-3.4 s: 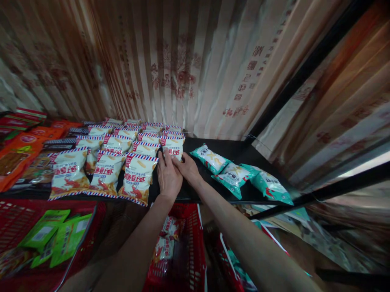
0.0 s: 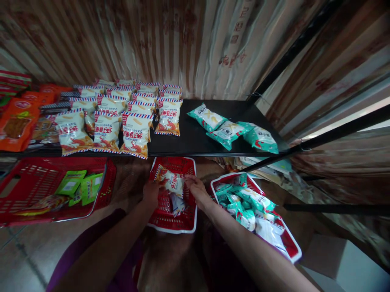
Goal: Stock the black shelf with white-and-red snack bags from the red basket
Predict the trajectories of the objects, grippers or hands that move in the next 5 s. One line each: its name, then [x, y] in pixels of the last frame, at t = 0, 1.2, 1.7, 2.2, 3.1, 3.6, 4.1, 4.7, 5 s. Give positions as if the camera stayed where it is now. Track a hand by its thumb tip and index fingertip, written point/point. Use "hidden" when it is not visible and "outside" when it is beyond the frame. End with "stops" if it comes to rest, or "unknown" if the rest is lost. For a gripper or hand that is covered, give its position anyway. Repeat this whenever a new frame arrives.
white-and-red snack bag: [172, 182] [179, 199] [177, 197] [176, 181] [176, 185] stops
left hand: [160, 180]/[160, 179] [167, 184]/[167, 185] unknown
right hand: [185, 180]/[185, 178] [183, 181]/[182, 179] [181, 176]/[181, 172] [185, 184]/[186, 186] [180, 204]/[181, 198] [178, 204]/[179, 197] [178, 204]/[180, 197] [174, 202]/[179, 199] [174, 201]/[177, 199]

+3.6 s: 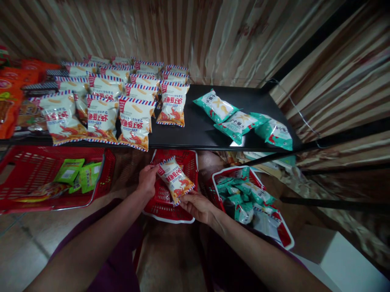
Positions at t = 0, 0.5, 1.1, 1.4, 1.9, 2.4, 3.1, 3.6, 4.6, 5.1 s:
white-and-red snack bag: [175, 179] [177, 179] [177, 179] [177, 179] [173, 179] [179, 189] [177, 191] [176, 188] [180, 174] [176, 178]
left hand: [161, 165]/[158, 168] [162, 165]/[161, 166] [173, 175]/[170, 175] [173, 175]/[172, 173] [172, 181]/[169, 173] [177, 193]/[177, 182] [177, 193]/[177, 183] [174, 188]/[174, 181] [173, 176]/[168, 170] [172, 169]/[168, 169]
right hand: [180, 198]/[181, 190] [180, 198]/[182, 191] [176, 196]/[181, 193] [176, 196]/[179, 193] [187, 198]/[186, 190] [190, 175]/[190, 175] [186, 172]/[188, 174] [187, 171]/[189, 173] [184, 184]/[183, 176] [182, 188]/[179, 176]

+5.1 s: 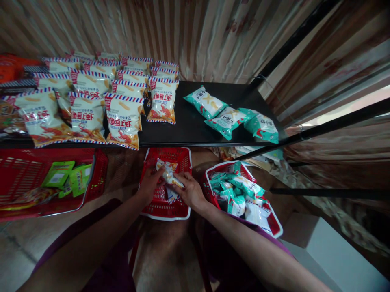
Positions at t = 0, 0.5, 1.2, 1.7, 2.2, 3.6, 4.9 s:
white-and-red snack bag: [169, 175] [168, 172] [167, 175] [166, 177] [164, 177] [173, 186] [175, 186]
left hand: [164, 167]/[160, 167] [161, 165]/[157, 165] [156, 164]/[156, 165] [160, 167]/[160, 167] [157, 165]/[159, 168] [170, 174]/[171, 172] [173, 184]/[173, 176]
right hand: [175, 185]/[172, 174] [177, 183]/[174, 174] [179, 188]/[177, 189] [170, 197]/[166, 200] [170, 193]/[167, 188] [185, 167]/[185, 170] [187, 165]/[187, 168]

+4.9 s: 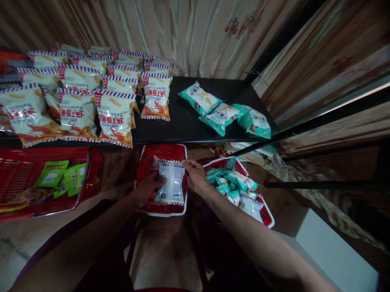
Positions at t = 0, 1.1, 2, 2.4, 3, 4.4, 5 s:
white-and-red snack bag: [170, 182] [168, 172] [166, 168] [163, 167] [162, 171] [168, 174] [166, 178]
left hand: [168, 180]/[168, 173] [165, 176]/[163, 168] [159, 169]/[160, 169] [160, 168]/[159, 163] [166, 173]/[165, 168] [153, 168]/[151, 166] [163, 172]/[163, 175]
right hand: [182, 162]/[183, 164] [182, 161]/[178, 166] [171, 180]/[176, 178] [174, 178]/[176, 173] [165, 183]/[168, 167] [176, 187]/[170, 172] [173, 188]/[170, 176]

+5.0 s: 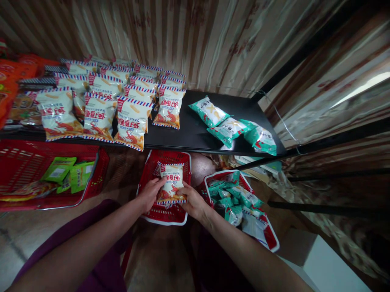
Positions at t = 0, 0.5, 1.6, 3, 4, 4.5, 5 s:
white-and-red snack bag: [171, 183] [172, 185] [177, 119] [169, 113] [171, 112] [170, 113] [169, 110]
left hand: [169, 178]/[168, 181] [169, 181]/[164, 179] [174, 146]/[173, 127] [171, 144]/[171, 127] [170, 143]/[170, 125] [170, 145]/[171, 126] [167, 149]/[170, 129]
right hand: [177, 194]/[175, 182] [175, 185]/[172, 182] [180, 121]/[179, 117] [175, 117]/[176, 116] [176, 117]/[177, 115] [172, 120]/[182, 111] [173, 123]/[180, 107]

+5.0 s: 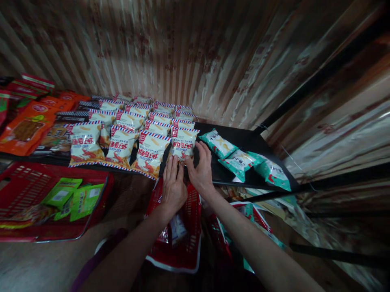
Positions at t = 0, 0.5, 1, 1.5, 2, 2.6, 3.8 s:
left hand: [180, 180]/[184, 162] [177, 189]/[183, 179] [151, 191]/[157, 194] [150, 176]/[157, 173] [150, 171]/[156, 169] [149, 173]/[156, 172] [175, 185]/[185, 176]
right hand: [189, 157]/[195, 143] [161, 159]/[166, 141] [158, 155]/[165, 135] [160, 151]/[166, 131] [161, 150]/[165, 131] [163, 160]/[163, 142] [194, 172]/[197, 159]

